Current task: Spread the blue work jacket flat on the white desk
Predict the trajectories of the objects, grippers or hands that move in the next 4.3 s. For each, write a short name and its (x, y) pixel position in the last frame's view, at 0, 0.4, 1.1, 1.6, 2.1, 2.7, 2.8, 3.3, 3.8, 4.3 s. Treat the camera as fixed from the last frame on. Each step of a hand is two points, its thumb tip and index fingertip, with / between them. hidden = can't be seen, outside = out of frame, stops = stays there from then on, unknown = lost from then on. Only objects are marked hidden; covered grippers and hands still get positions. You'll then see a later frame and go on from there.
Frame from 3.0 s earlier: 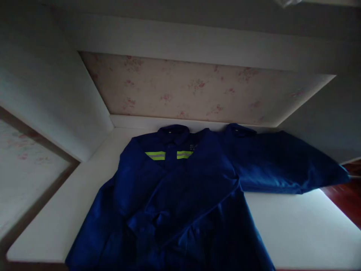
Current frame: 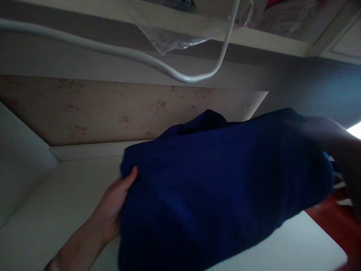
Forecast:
blue work jacket with reflective stripes: (217, 188) (229, 176) (226, 173) (226, 173) (226, 173) (226, 173) (226, 173) (226, 173) (235, 176) (199, 240)
left hand: (140, 170)/(145, 171) (163, 170)/(160, 171) (135, 214)/(138, 215) (136, 218)/(139, 219) (138, 219)/(141, 220) (139, 220)/(142, 221) (139, 220)/(142, 220) (161, 199)/(163, 198) (181, 184)/(182, 185) outside
right hand: (283, 122)/(286, 126) (231, 141)/(230, 135) (140, 261)/(138, 270) (140, 265)/(137, 269) (140, 265)/outside (140, 265)/outside (141, 265)/outside (200, 219)/(196, 215) (207, 170)/(207, 172) outside

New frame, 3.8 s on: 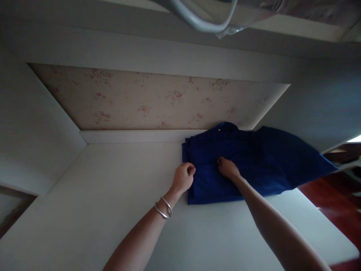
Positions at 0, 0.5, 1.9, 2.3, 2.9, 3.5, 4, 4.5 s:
blue work jacket with reflective stripes: (248, 166) (217, 208) (230, 220) (226, 216) (176, 213) (105, 230) (98, 241) (109, 239)
left hand: (195, 169)/(196, 170) (163, 229)/(160, 228) (176, 197)/(166, 185) (177, 167)/(172, 167) (109, 168)/(112, 166) outside/(108, 262) unknown
right hand: (219, 161)/(219, 162) (230, 259)/(230, 262) (297, 196)/(301, 193) (273, 170)/(278, 171) (223, 148)/(223, 145) (118, 237)/(118, 208) (196, 151)/(194, 153) (189, 235)/(183, 241)

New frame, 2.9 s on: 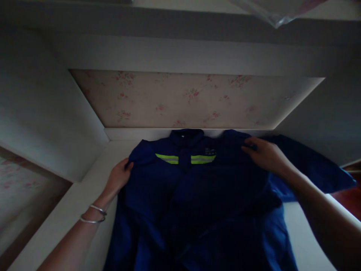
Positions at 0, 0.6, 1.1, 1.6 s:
blue work jacket with reflective stripes: (195, 207) (128, 216) (125, 225) (135, 223)
left hand: (131, 161)/(133, 160) (131, 266)/(133, 245) unknown
right hand: (243, 147)/(243, 143) (142, 223)/(140, 197) (215, 148)/(212, 150) (210, 229)/(203, 234)

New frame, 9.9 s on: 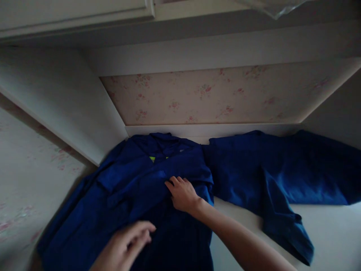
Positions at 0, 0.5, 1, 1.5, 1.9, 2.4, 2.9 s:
blue work jacket with reflective stripes: (147, 207) (162, 205) (151, 209) (159, 202) (160, 194) (156, 190) (156, 180)
right hand: (173, 195)/(166, 181) (220, 184)/(221, 175) (247, 172)/(246, 178) unknown

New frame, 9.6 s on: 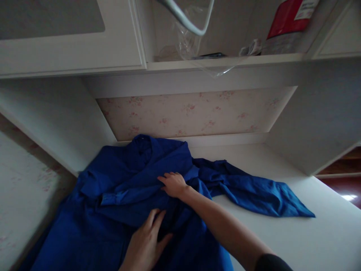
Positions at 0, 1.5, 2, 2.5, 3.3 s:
blue work jacket with reflective stripes: (135, 215) (144, 222) (145, 220) (143, 220) (148, 210)
right hand: (162, 191)/(158, 182) (239, 164)/(236, 163) (294, 214)/(292, 210) (234, 197)/(232, 186) (231, 233)/(227, 213)

